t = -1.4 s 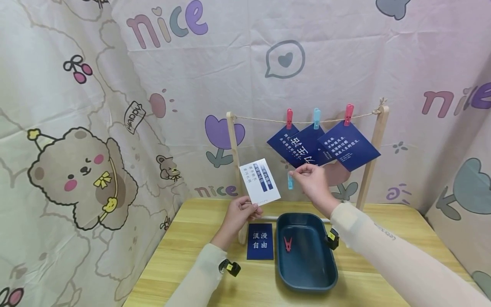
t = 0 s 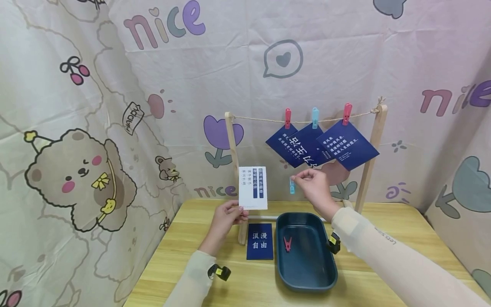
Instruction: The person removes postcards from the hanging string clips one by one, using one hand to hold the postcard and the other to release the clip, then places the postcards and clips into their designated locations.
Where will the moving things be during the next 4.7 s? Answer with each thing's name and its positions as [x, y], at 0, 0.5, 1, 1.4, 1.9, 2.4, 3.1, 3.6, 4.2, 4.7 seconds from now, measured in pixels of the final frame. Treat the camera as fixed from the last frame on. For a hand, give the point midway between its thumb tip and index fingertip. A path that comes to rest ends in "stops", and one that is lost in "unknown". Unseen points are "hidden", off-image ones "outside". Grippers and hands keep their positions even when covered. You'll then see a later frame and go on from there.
white postcard with blue text: [252, 188] [252, 190] [252, 197] [255, 205] [256, 211] [257, 218] [256, 226] [257, 231] [258, 238] [259, 238]
light blue clothespin: [292, 186] [292, 189] [294, 193] [294, 200] [296, 207] [297, 213] [297, 223] [297, 230] [297, 237] [296, 242]
left hand: [239, 208] [237, 209] [236, 216] [238, 223] [240, 230] [241, 235] [241, 243] [241, 247] [243, 253] [244, 257]
right hand: [291, 178] [291, 180] [292, 186] [293, 192] [293, 201] [293, 207] [293, 217] [293, 224] [294, 232] [291, 239]

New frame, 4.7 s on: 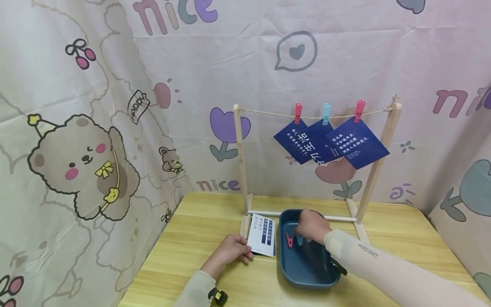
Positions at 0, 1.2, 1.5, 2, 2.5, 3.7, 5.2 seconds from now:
left hand: [246, 252] [247, 256] [247, 256] [247, 256] [246, 256] [247, 255] [281, 180]
right hand: [294, 236] [290, 237] [290, 237] [291, 237] [290, 236] [291, 236] [297, 201]

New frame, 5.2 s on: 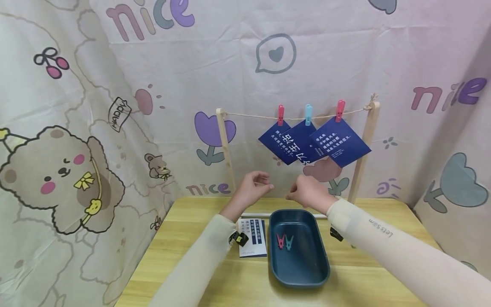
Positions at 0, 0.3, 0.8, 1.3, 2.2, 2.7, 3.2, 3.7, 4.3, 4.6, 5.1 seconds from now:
navy postcard with two lines of white text: [277, 142] [277, 142] [277, 142] [276, 143] [276, 148] [276, 150] [276, 150] [276, 151] [277, 151] [277, 152] [276, 155]
red clothespin: [281, 115] [281, 115] [281, 115] [281, 115] [282, 116] [281, 118] [281, 116] [281, 118] [282, 115] [283, 111] [285, 103]
left hand: [267, 181] [270, 170] [273, 156] [274, 153] [269, 151] [269, 151] [270, 151] [269, 153] [269, 153] [268, 154] [266, 157]
right hand: [284, 202] [288, 190] [289, 177] [288, 166] [281, 113] [278, 104] [278, 104] [279, 105] [280, 101] [281, 98] [284, 89]

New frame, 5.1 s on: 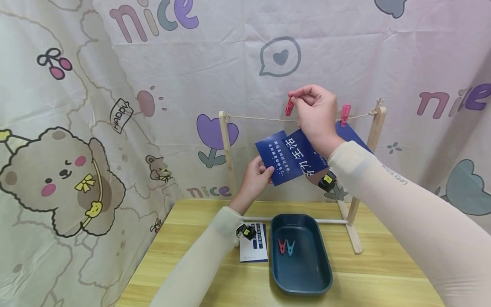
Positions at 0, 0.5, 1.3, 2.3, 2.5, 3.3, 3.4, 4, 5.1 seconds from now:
navy postcard with two lines of white text: [278, 159] [277, 162] [274, 166] [268, 177] [267, 179] [262, 186] [262, 187] [257, 192] [255, 200]
red clothespin: [289, 106] [288, 121] [290, 141] [289, 155] [288, 158] [285, 166] [285, 168] [285, 171] [284, 184]
left hand: [269, 161] [266, 164] [263, 170] [257, 179] [256, 180] [252, 188] [251, 189] [246, 193] [243, 202]
right hand: [288, 92] [287, 109] [289, 129] [288, 144] [287, 146] [284, 156] [284, 158] [284, 162] [282, 176]

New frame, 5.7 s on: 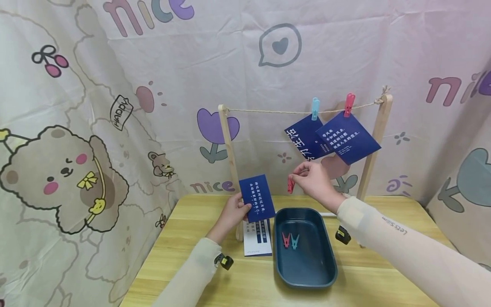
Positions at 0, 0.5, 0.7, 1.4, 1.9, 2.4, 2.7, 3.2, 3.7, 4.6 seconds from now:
navy postcard with two lines of white text: [257, 198] [256, 203] [255, 206] [254, 213] [254, 220] [254, 226] [253, 229] [255, 231] [256, 234] [256, 237]
red clothespin: [290, 185] [293, 191] [293, 194] [295, 202] [295, 208] [297, 222] [301, 230] [303, 239] [307, 245] [308, 247]
left hand: [245, 199] [243, 205] [242, 207] [242, 213] [241, 220] [241, 225] [241, 227] [243, 230] stops
right hand: [288, 176] [290, 183] [290, 186] [293, 194] [293, 200] [292, 213] [294, 219] [300, 234] stops

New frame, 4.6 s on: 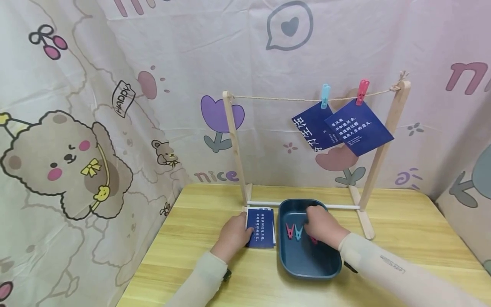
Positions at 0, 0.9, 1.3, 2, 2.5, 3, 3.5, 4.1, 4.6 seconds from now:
navy postcard with two lines of white text: [260, 228] [271, 232] stops
left hand: [245, 223] [292, 220] [291, 217] [292, 217] [292, 214] [290, 212] [291, 211] [303, 204] [312, 167]
right hand: [304, 228] [285, 218] [301, 217] [317, 212] [322, 208] [321, 205] [322, 204] [330, 203] [343, 174]

